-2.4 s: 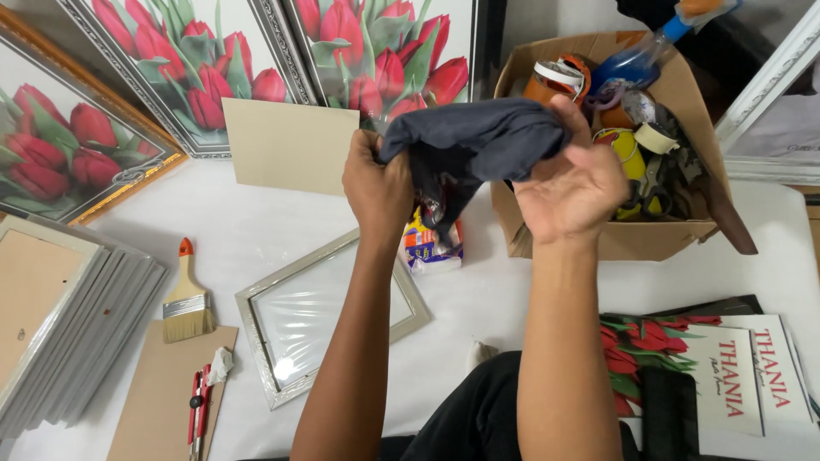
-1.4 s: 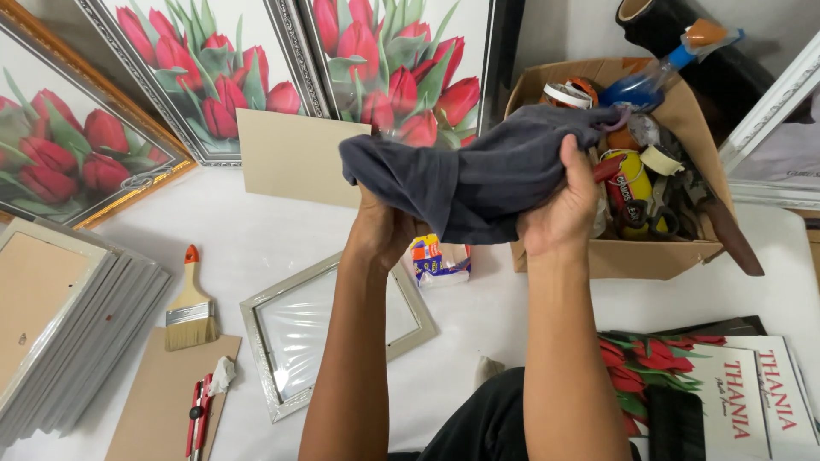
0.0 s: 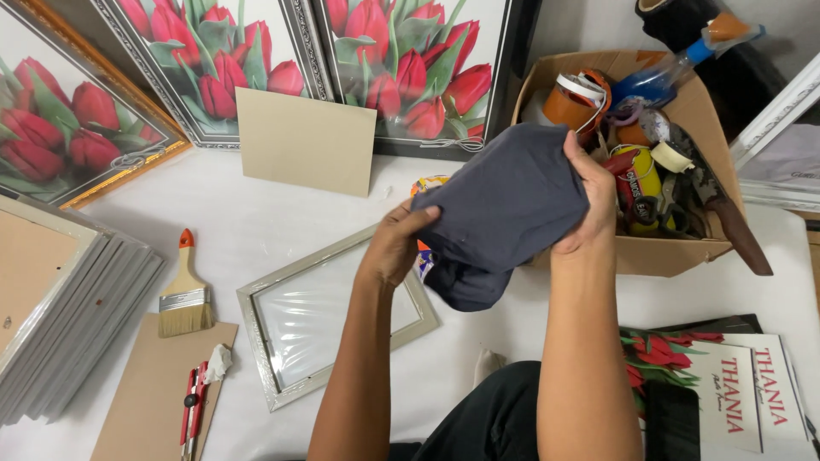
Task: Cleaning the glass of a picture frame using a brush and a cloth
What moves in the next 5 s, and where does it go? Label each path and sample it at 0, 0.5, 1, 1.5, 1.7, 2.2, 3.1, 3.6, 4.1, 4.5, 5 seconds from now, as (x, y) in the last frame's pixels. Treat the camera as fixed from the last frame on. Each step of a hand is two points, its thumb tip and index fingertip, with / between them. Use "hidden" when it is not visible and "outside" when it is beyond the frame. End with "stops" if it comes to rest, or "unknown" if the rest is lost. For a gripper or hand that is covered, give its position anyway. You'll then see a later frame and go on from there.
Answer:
dark grey cloth: (500, 211) (477, 164) (466, 169) (424, 150) (424, 151) (412, 154) (403, 155) (427, 191) (484, 205) (501, 214) (498, 161)
left hand: (436, 208)/(441, 204) (361, 130)/(340, 129) (319, 109)/(306, 103) (280, 77)/(259, 58) (281, 89)/(265, 62) (259, 98)/(241, 71) (248, 107)/(252, 113) (315, 147)/(325, 166) (464, 146)/(484, 172) (458, 209)/(457, 191) (428, 159)/(428, 155)
right hand: (563, 136)/(551, 139) (609, 121)/(632, 104) (620, 152)/(636, 133) (556, 145)/(558, 122) (575, 131)/(568, 122) (549, 145)/(560, 106) (562, 135)/(562, 128) (540, 142)/(543, 135) (473, 185)/(478, 145) (536, 167)/(528, 144) (554, 148)/(554, 134)

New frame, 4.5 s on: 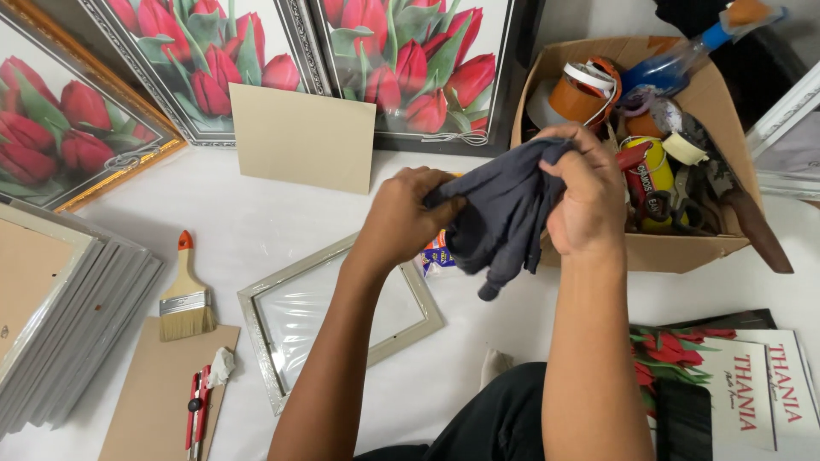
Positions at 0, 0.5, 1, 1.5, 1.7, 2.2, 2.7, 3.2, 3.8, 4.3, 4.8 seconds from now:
dark grey cloth: (505, 211) (502, 156) (498, 167) (445, 176) (434, 181) (437, 190) (463, 187) (473, 227) (448, 184) (431, 199) (428, 186)
left hand: (459, 206)/(459, 187) (428, 155)/(428, 150) (417, 180)/(420, 190) (379, 154)/(380, 161) (365, 149)/(367, 159) (354, 159)/(350, 174) (445, 183)/(458, 181) (465, 194)/(425, 169) (420, 205)/(411, 167) (414, 218)/(405, 191) (409, 198)/(410, 206)
right hand: (541, 162)/(533, 137) (561, 141)/(561, 127) (574, 117)/(557, 108) (500, 158)/(549, 114) (488, 174)/(509, 117) (490, 169)/(495, 166) (475, 144)/(465, 158) (479, 178)/(475, 169) (472, 179)/(488, 125) (445, 212)/(443, 178) (437, 180)/(438, 145)

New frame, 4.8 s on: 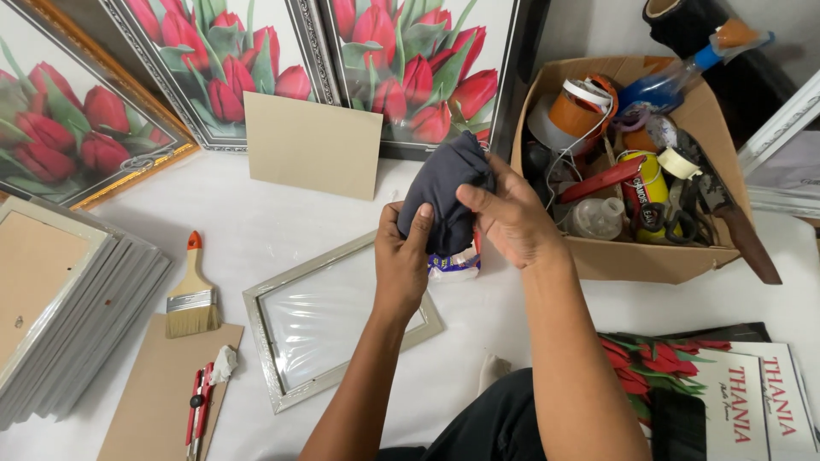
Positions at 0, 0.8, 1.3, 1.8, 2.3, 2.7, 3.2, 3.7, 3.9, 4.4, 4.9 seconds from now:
dark grey cloth: (446, 192) (387, 269) (376, 291) (412, 302) (444, 312) (446, 328) (351, 351) (361, 385) (364, 401) (344, 339) (348, 345)
grey picture frame with glass pane: (341, 316) (333, 332) (335, 333) (346, 339) (352, 344) (354, 364) (343, 372) (339, 370) (347, 368) (345, 361) (354, 355)
left hand: (427, 203)/(427, 212) (260, 328)/(254, 325) (296, 354)/(283, 344) (310, 356)/(293, 345) (317, 358)/(298, 344) (318, 374)/(301, 360) (302, 356)/(292, 344) (298, 348)/(295, 335) (299, 347)/(296, 331) (300, 345)/(298, 328) (305, 341)/(298, 325)
right hand: (456, 187)/(456, 153) (388, 272)/(399, 255) (390, 307)/(386, 286) (418, 315)/(423, 293) (432, 314)/(452, 294) (435, 332)/(449, 311) (372, 364)/(349, 345) (361, 408)/(338, 401) (366, 422)/(347, 422) (342, 355)/(332, 348) (348, 363)/(335, 354)

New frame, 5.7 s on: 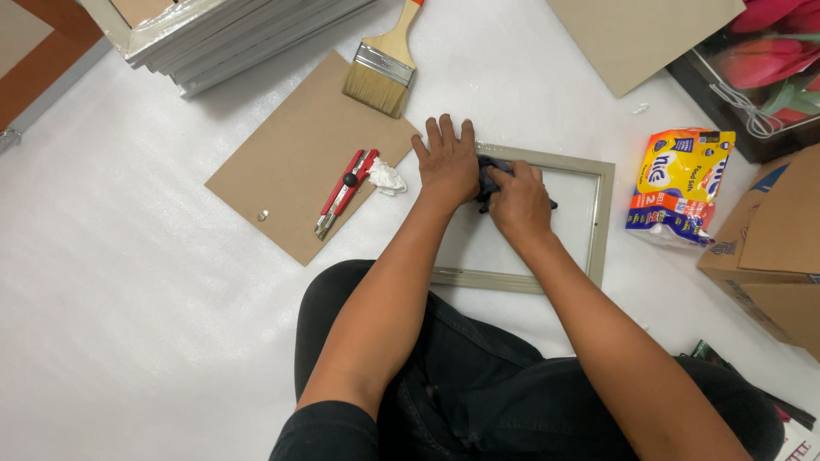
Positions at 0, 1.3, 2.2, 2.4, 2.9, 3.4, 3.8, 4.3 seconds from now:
dark grey cloth: (497, 181) (515, 179) (537, 209) (539, 187) (543, 248) (568, 195) (566, 231) (568, 206)
left hand: (461, 175)/(463, 124) (508, 217)/(500, 213) (504, 211)/(503, 216) (517, 207)/(508, 208) (510, 216)/(510, 199) (509, 219)/(509, 199) (513, 220)/(513, 199) (515, 223)/(514, 201)
right hand: (502, 194)/(490, 173) (534, 189)/(520, 175) (558, 218)/(543, 203) (564, 194)/(546, 179) (569, 273)/(558, 243) (572, 199)/(580, 206) (568, 242)/(577, 235) (576, 211)/(586, 208)

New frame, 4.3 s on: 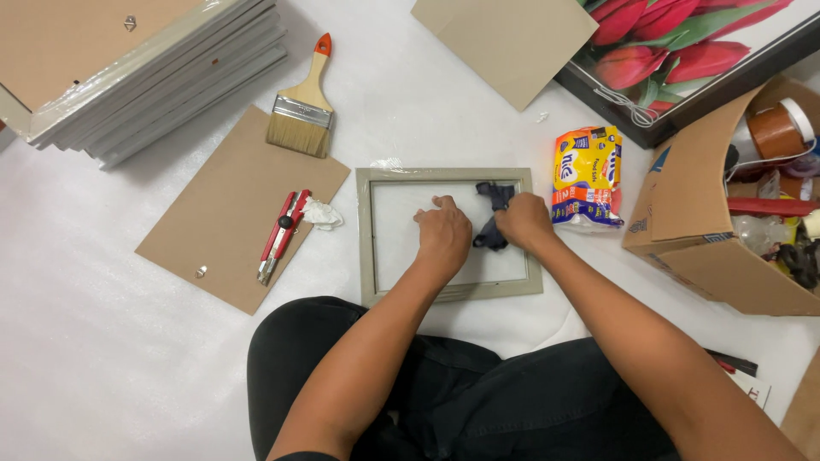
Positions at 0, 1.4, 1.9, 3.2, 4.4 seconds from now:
dark grey cloth: (495, 211) (472, 194) (465, 280) (433, 256) (402, 227)
left hand: (449, 236)/(445, 216) (417, 197)/(404, 178) (416, 193)/(403, 177) (399, 191)/(403, 169) (389, 155)/(356, 103)
right hand: (501, 215)/(511, 211) (493, 201)/(476, 186) (489, 278)/(467, 273) (459, 257)/(439, 246) (424, 235)/(410, 217)

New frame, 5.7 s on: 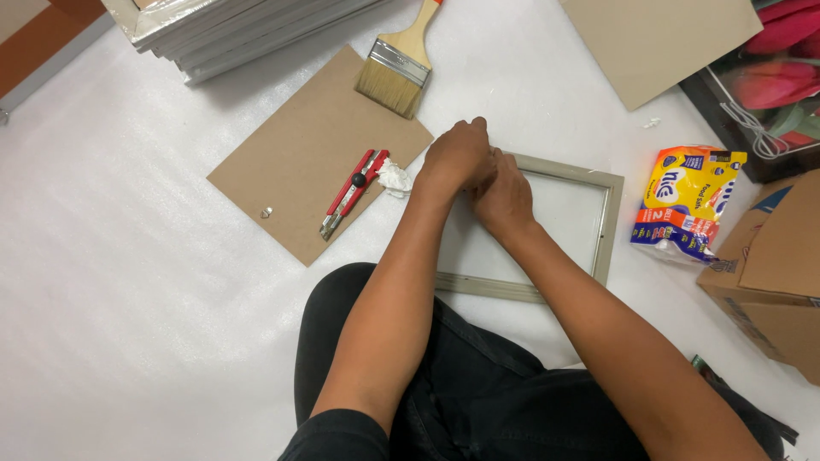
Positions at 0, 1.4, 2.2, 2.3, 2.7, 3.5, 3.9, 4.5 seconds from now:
dark grey cloth: hidden (498, 249) (508, 196) (510, 211) (515, 254) (534, 188) (568, 254) (541, 193)
left hand: (486, 161)/(477, 142) (482, 147)/(477, 105) (472, 160)/(480, 124) (472, 158)/(481, 125) (477, 158)/(485, 128) (519, 204)/(539, 176) (541, 254)/(548, 248) (547, 211)/(551, 192)
right hand: (473, 179)/(482, 164) (480, 258)/(460, 247) (497, 202)/(488, 198) (497, 220)/(480, 205) (516, 259)/(494, 252) (566, 246)/(570, 210) (609, 229)/(604, 206) (649, 234)/(629, 216)

